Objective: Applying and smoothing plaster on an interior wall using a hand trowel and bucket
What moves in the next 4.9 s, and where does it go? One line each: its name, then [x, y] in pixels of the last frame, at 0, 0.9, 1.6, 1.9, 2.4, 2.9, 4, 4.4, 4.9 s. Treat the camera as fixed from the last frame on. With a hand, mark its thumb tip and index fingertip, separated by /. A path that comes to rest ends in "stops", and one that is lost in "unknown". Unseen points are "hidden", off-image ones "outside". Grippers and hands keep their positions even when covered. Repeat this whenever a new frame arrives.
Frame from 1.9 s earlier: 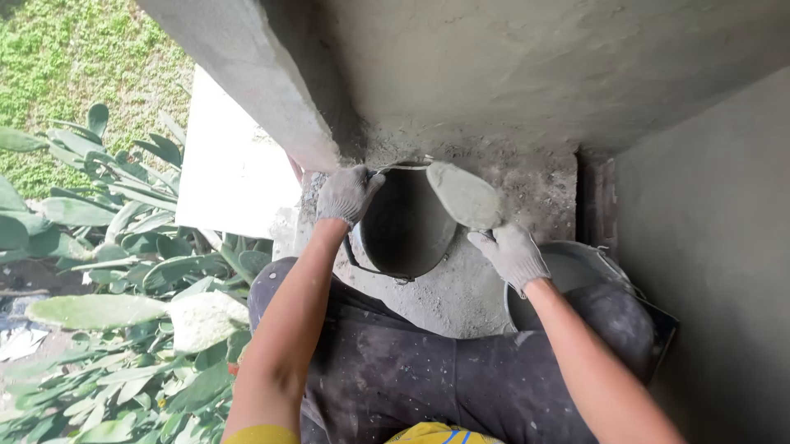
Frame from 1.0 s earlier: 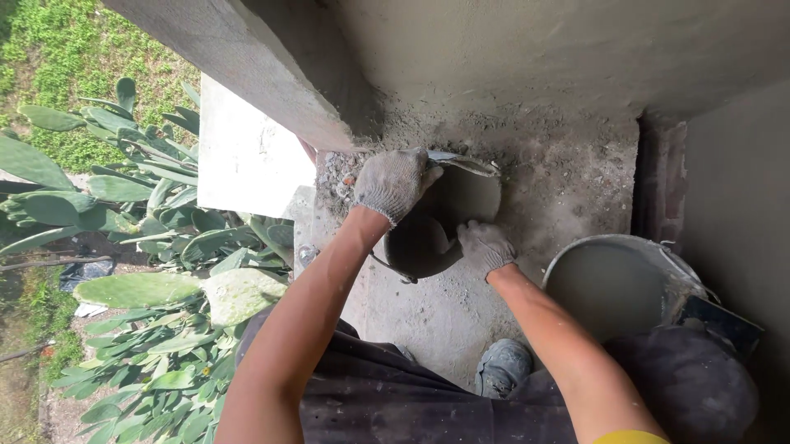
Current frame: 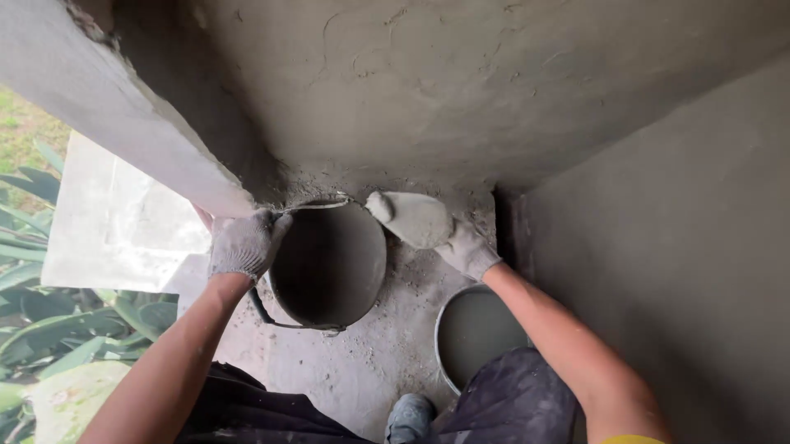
plaster-coated bucket with a cracked rim: [325, 263] [347, 253] [334, 258] [331, 255] [333, 255] [327, 256] [338, 256] [345, 262] [345, 259]
hand trowel: [416, 221] [511, 176] [487, 183] [465, 169] [460, 175] [474, 164] [459, 163] [429, 167] [480, 174]
left hand: [290, 218]/[273, 225] [326, 247]/[308, 257] [322, 255]/[305, 262] [325, 257]/[306, 267] [321, 261]/[305, 268] [320, 257]/[299, 275] stops
right hand: [425, 236]/[436, 240] [517, 206]/[525, 213] [497, 208]/[512, 215] [477, 196]/[488, 201] [469, 200]/[483, 207] [488, 189]/[499, 202] [464, 190]/[480, 205] [439, 197]/[449, 205] [489, 198]/[503, 207]

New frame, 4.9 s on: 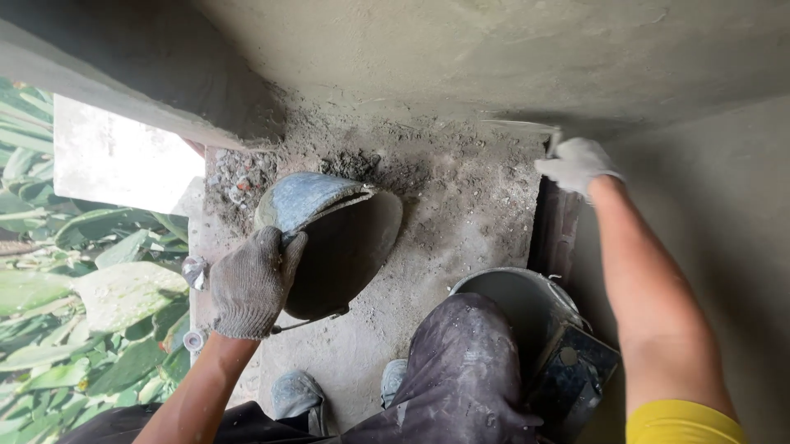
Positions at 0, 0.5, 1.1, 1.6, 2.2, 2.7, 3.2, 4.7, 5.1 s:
plaster-coated bucket with a cracked rim: [331, 243] [332, 240] [328, 247] [327, 244] [324, 259] [307, 290] [293, 302] [288, 259] [276, 261]
hand trowel: [531, 130] [564, 133] [515, 125] [629, 148] [544, 314] [388, 391] [385, 371] [455, 111] [436, 116]
left hand: [303, 243]/[276, 259] [302, 238]/[274, 259] [299, 240]/[273, 258] [298, 232]/[271, 252] [293, 213]/[266, 229] [278, 264]/[255, 268] [260, 260]/[242, 259] [275, 252]/[252, 262] [260, 256]/[246, 267]
right hand: [537, 165]/[553, 179] [572, 172]/[581, 189] [523, 167]/[542, 172] [623, 194]/[627, 224] [527, 350]/[544, 384] [428, 405]/[443, 398] [411, 393]/[444, 398] [459, 151]/[485, 158] [443, 157]/[473, 160]

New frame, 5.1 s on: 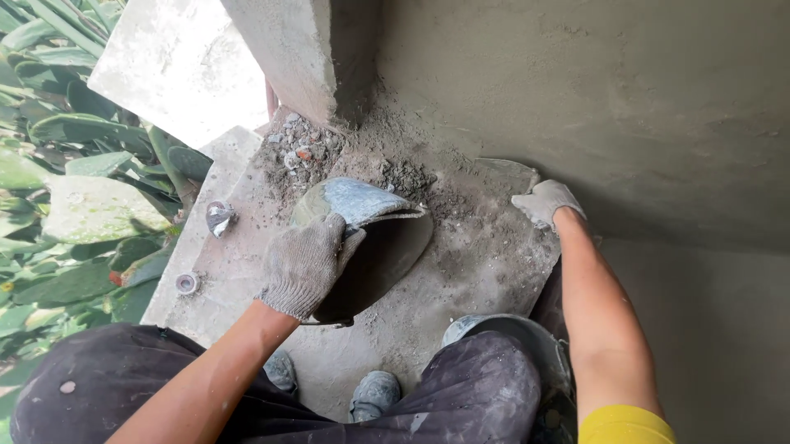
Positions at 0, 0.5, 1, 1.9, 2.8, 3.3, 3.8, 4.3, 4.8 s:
plaster-coated bucket with a cracked rim: [367, 247] [354, 248] [364, 251] [362, 249] [359, 250] [360, 260] [345, 277] [341, 285] [345, 286]
hand trowel: [513, 169] [519, 201] [482, 183] [480, 162] [502, 153] [531, 248] [591, 346] [530, 342] [523, 324]
left hand: [354, 237]/[336, 241] [347, 241]/[326, 242] [351, 252]/[331, 253] [354, 248]/[333, 249] [353, 245]/[331, 246] [348, 224]/[325, 224] [346, 227]/[318, 227] [318, 221]/[291, 216] [313, 222]/[288, 222]
right hand: [507, 206]/[528, 218] [516, 231]/[532, 248] [481, 210]/[493, 224] [473, 190]/[483, 205] [496, 184]/[505, 204] [518, 284]/[518, 304] [553, 380]/[553, 378] [514, 381]/[529, 393] [510, 366]/[529, 378]

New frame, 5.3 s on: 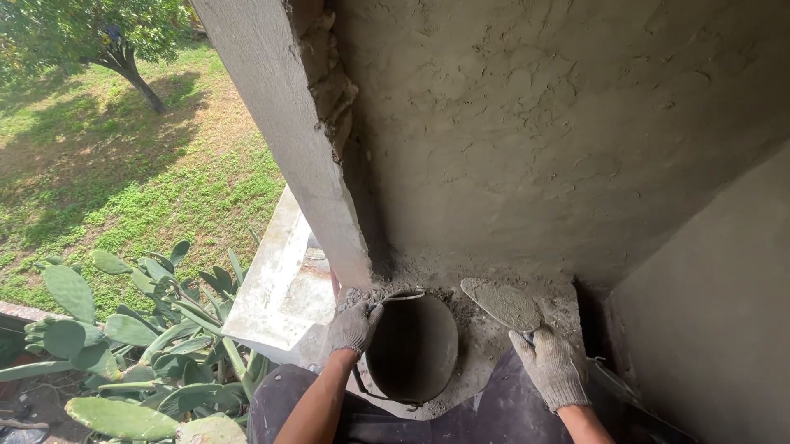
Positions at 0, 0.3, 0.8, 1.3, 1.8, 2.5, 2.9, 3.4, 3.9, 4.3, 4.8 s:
plaster-coated bucket with a cracked rim: [410, 347] [411, 346] [410, 341] [417, 327] [418, 333] [414, 318] [411, 325] [415, 325] [412, 324] [410, 321] [415, 316]
hand trowel: [505, 306] [509, 307] [504, 306] [503, 305] [503, 305] [455, 308] [448, 328] [421, 350] [410, 354] [411, 319] [424, 320]
left hand: [382, 306]/[368, 317] [381, 305]/[368, 317] [383, 302]/[370, 310] [385, 305]/[376, 298] [389, 301]/[378, 307] [386, 295]/[366, 306] [393, 295]/[377, 298] [405, 295]/[392, 294] [402, 291]/[389, 290] [404, 287]/[388, 285] [409, 263]/[396, 277]
right hand: [514, 335]/[532, 347] [516, 336]/[537, 353] [513, 331]/[535, 346] [514, 330]/[529, 340] [515, 330]/[533, 341] [465, 336]/[481, 342] [455, 340]/[465, 344] [407, 374]/[413, 392] [391, 379]/[400, 393] [398, 335]/[399, 340] [415, 333]/[411, 338]

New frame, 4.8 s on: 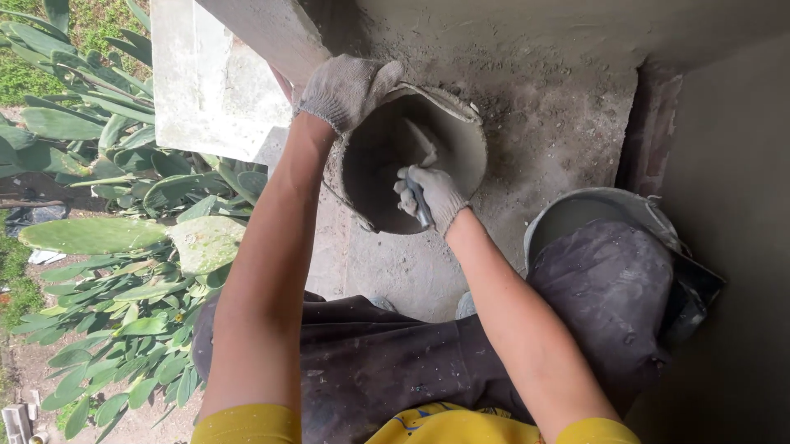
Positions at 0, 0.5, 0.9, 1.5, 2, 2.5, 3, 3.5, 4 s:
plaster-coated bucket with a cracked rim: [411, 160] [417, 166] [407, 167] [409, 172] [413, 173] [412, 181] stops
hand trowel: [420, 148] [413, 216] [409, 230] [409, 178] [419, 177] [422, 188] [423, 191] [422, 183] [414, 184]
left hand: [398, 66]/[376, 91] [422, 180]/[389, 183] [413, 188]/[387, 186] [399, 109]/[376, 115] [410, 109]/[394, 122] [406, 114]/[387, 123] [416, 117]/[389, 131] [413, 117]/[387, 130] [401, 117]/[380, 127]
right hand: [408, 167]/[402, 174] [395, 227]/[401, 242] [381, 208]/[393, 212] [404, 198]/[410, 209] [399, 193]/[409, 212] [411, 210]/[417, 223] [408, 208]/[413, 214] [409, 200]/[409, 212] [401, 203]/[408, 219]

